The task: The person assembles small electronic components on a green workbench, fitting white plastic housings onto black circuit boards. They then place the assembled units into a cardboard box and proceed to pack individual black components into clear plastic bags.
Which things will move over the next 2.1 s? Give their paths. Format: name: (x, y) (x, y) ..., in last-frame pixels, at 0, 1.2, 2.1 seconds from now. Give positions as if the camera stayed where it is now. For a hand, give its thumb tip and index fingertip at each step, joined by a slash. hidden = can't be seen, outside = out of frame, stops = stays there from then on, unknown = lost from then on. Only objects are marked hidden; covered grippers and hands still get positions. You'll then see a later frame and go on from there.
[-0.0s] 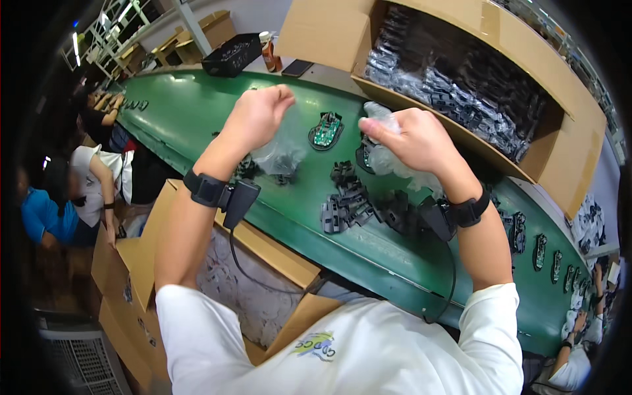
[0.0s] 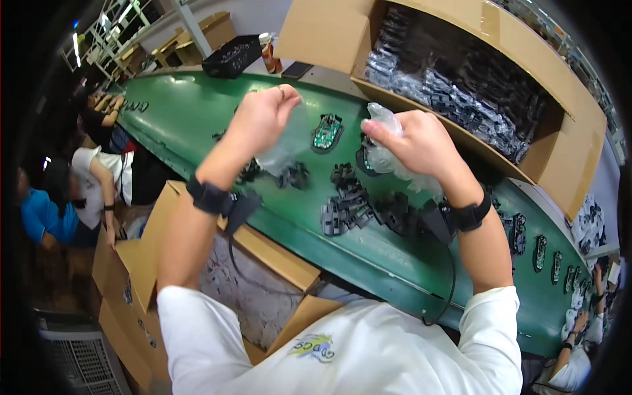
clear plastic bag: (281, 146) (305, 143) (334, 131)
bunch of crumpled clear plastic bags: (395, 153) (382, 162) (390, 165)
black plastic component: (299, 176) (323, 179) (323, 179)
left hand: (296, 100)/(294, 100) (293, 150)/(292, 154) (304, 98)/(310, 104)
right hand: (362, 129)/(389, 145) (367, 140)/(367, 139) (371, 149)/(373, 134)

